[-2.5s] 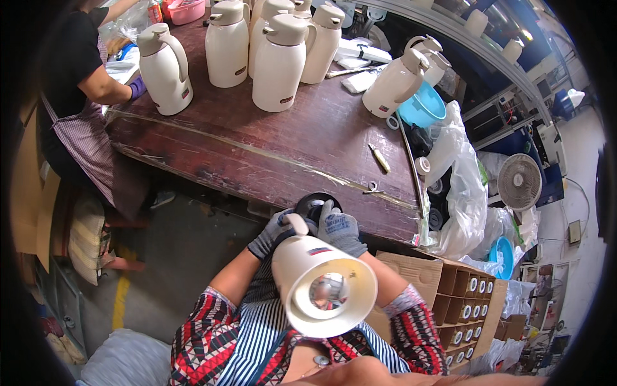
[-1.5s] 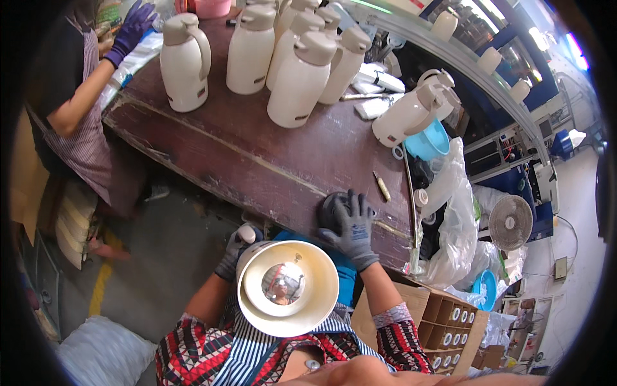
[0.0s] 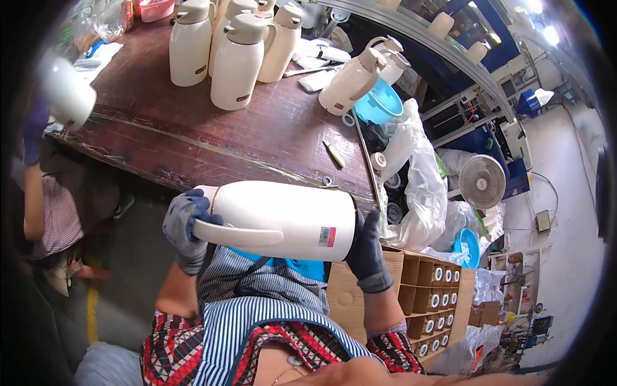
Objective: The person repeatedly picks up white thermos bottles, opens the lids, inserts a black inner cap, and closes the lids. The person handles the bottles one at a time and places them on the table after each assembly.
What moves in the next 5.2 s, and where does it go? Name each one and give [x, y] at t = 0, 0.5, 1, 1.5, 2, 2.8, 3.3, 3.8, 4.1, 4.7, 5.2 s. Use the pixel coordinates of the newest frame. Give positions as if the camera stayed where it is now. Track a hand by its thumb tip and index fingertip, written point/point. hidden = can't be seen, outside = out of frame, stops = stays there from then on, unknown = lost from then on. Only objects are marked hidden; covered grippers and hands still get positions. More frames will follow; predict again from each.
white thermos jug: [278, 220] [277, 227] [290, 220] [282, 230] [286, 238] [278, 254] [273, 249] [253, 225] [255, 224] [260, 229] [258, 220]
round black base cap: [355, 228] [346, 238] [357, 228] [336, 244] [342, 250] [331, 262] [321, 250] [287, 210] [294, 209] [306, 216] [309, 210]
small metal T-shaped key: [326, 183] [326, 183] [326, 183] [326, 183] [326, 183] [326, 183] [326, 183] [327, 218] [317, 204] [309, 199] hidden
left hand: [210, 210]/[199, 199] [212, 200]/[199, 186] [234, 220]/[224, 210] [241, 227]/[234, 214] [225, 216]/[215, 205] [225, 224]/[226, 222] [221, 221]/[221, 217] [207, 212]/[206, 209] [207, 210]/[208, 208] [201, 209]/[208, 211] [192, 212]/[193, 207]
right hand: [378, 213]/[340, 201] [354, 224]/[347, 202] [321, 244]/[337, 215] [343, 235]/[318, 225] [351, 237]/[335, 222] [328, 269]/[332, 234] [328, 243]/[323, 209] [323, 232]/[319, 223] [327, 218]/[323, 204] [311, 204]/[312, 193] [341, 192]/[340, 193]

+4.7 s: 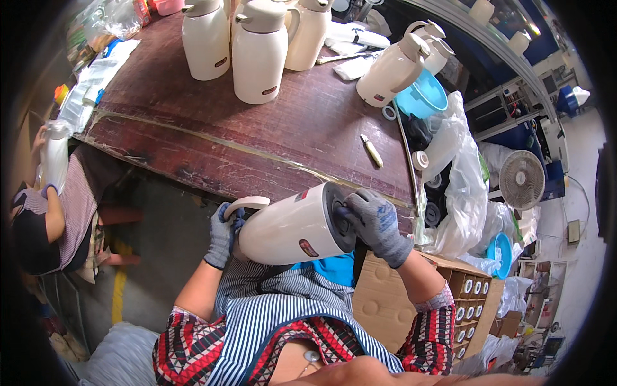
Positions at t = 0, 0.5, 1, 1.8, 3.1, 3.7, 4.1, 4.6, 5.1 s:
white thermos jug: [289, 230] [286, 224] [166, 93] [151, 64] stops
white thermos jug: [259, 56] [259, 56] [259, 56] [257, 63] [307, 239] [307, 239] [289, 250] [295, 259] [298, 264]
silver glass liner: hidden hidden hidden hidden [481, 337] [398, 258] [383, 271] [354, 269] hidden
small metal T-shaped key: [341, 207] hidden hidden hidden hidden hidden [396, 199] stops
left hand: [228, 207]/[235, 209] [217, 213]/[218, 208] [167, 57]/[170, 52] [275, 25]/[270, 8] [431, 350]/[485, 296] [364, 273]/[379, 208] [246, 218]/[252, 203] [256, 217]/[262, 200] [266, 226]/[267, 207]
right hand: [342, 213]/[345, 201] [377, 198]/[377, 198] [385, 188]/[400, 173] [376, 258]/[391, 239] [488, 352]/[522, 321] [394, 287]/[386, 262] [388, 291]/[400, 273] [351, 283]/[363, 251] [329, 288]/[337, 257]

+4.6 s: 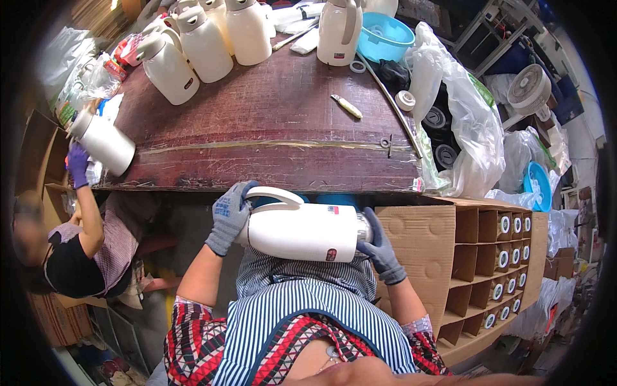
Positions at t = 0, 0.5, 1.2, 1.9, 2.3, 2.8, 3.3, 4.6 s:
white thermos jug: [301, 233] [305, 237] [308, 244] [222, 214] [196, 239] [208, 237] [281, 199] [260, 196]
round black base cap: hidden hidden hidden hidden hidden [426, 121] [327, 150] [330, 173]
silver glass liner: [362, 230] hidden hidden hidden [166, 236] [184, 229] [283, 197] hidden
left hand: [250, 201]/[252, 183] [261, 206]/[259, 188] [259, 214]/[261, 199] [240, 187]/[251, 180] [218, 200]/[224, 194] [230, 206]/[234, 198] [236, 200]/[241, 190] [207, 210]/[198, 202]
right hand: [359, 244]/[371, 210] [338, 254]/[343, 221] [341, 258]/[344, 237] [299, 227]/[278, 199] [433, 160]/[441, 147] [433, 134]/[428, 122] [317, 177]/[323, 141] [340, 161]/[323, 143]

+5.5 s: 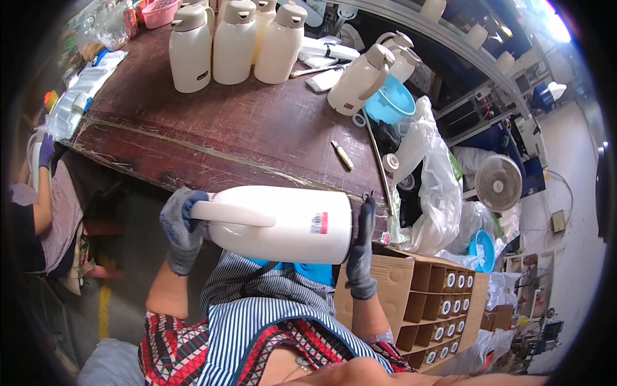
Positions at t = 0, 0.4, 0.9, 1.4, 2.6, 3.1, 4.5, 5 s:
white thermos jug: [278, 225] [294, 247] [293, 249] [287, 256] [293, 256] [283, 253] [266, 217] [243, 226]
round black base cap: [353, 229] [365, 260] [346, 264] [345, 269] [342, 260] [330, 253] [322, 207] [297, 221]
small metal T-shaped key: [367, 197] [367, 197] [367, 197] [367, 197] [367, 197] [367, 197] hidden [324, 224]
left hand: [220, 216]/[206, 201] [230, 217]/[221, 205] [257, 248]/[252, 240] [238, 251]/[232, 241] [235, 223]/[236, 221] [230, 222]/[229, 220] [206, 200]/[202, 196] [193, 191]/[191, 191]
right hand: [366, 224]/[346, 200] [358, 244]/[357, 212] [316, 269]/[331, 237] [325, 280]/[329, 254] [339, 272]/[344, 234] [339, 244]/[337, 205] [350, 210]/[342, 200] [327, 231]/[322, 218]

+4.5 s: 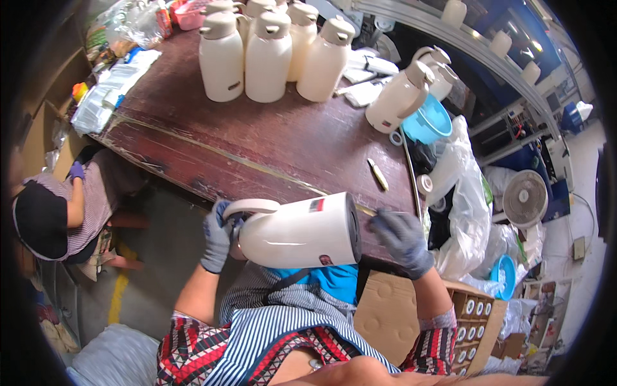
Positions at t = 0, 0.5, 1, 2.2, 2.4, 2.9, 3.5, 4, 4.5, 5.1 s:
white thermos jug: [297, 233] [267, 239] [276, 274] [283, 276] [281, 283] [288, 266] [298, 291] [285, 273] [299, 278] [302, 251]
round black base cap: [354, 228] [328, 238] [323, 278] [330, 279] [322, 286] [330, 261] [335, 298] [314, 272] [344, 282] hidden
small metal T-shaped key: hidden [354, 247] [342, 278] [348, 270] [351, 265] [362, 247] [374, 225] [368, 248] [360, 272] hidden
left hand: [237, 210]/[234, 206] [225, 201]/[222, 200] [251, 245]/[251, 241] [256, 239]/[259, 237] [266, 248]/[272, 242] [266, 240]/[272, 235] [268, 252]/[269, 250] [264, 244]/[268, 233] [262, 236]/[264, 228] [250, 239]/[248, 229]
right hand: [382, 234]/[375, 224] [357, 253]/[354, 241] [343, 283]/[338, 272] [351, 282]/[350, 270] [348, 292]/[338, 284] [378, 234]/[373, 220] [327, 321]/[331, 257] [367, 262]/[374, 238] [358, 286]/[360, 269] [359, 258]/[353, 255]

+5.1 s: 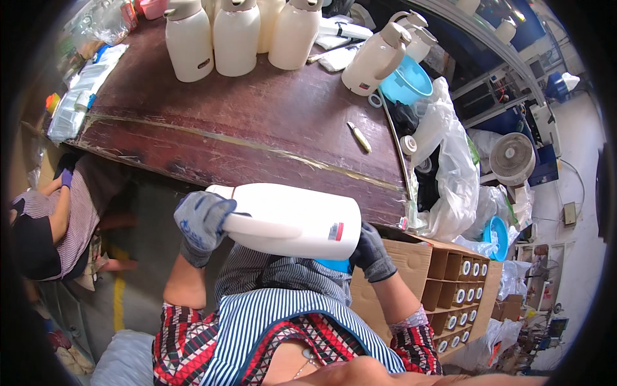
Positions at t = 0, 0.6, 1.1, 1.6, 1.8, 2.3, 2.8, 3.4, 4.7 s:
white thermos jug: [289, 222] [165, 106] [123, 80] [123, 80] [123, 80] hidden hidden hidden hidden
white thermos jug: [189, 42] [189, 42] [189, 42] [172, 79] [242, 184] [317, 229] [317, 229] [309, 231] [301, 253]
silver glass liner: hidden hidden hidden [456, 322] [456, 322] [457, 323] [501, 269] [407, 237] hidden
left hand: [233, 215]/[229, 204] [160, 72]/[162, 74] [173, 15]/[164, 8] [201, 50]/[186, 25] [215, 155]/[208, 133] [283, 190]/[281, 156] [470, 283]/[495, 217] [283, 194]/[273, 169] [270, 220]/[269, 199]
right hand: [348, 224]/[342, 221] [380, 184]/[382, 180] [376, 175]/[386, 162] [410, 268]/[426, 258] [447, 316]/[460, 315] [459, 317]/[474, 313] [512, 305]/[540, 259] [382, 261]/[403, 240] [335, 271]/[339, 239]

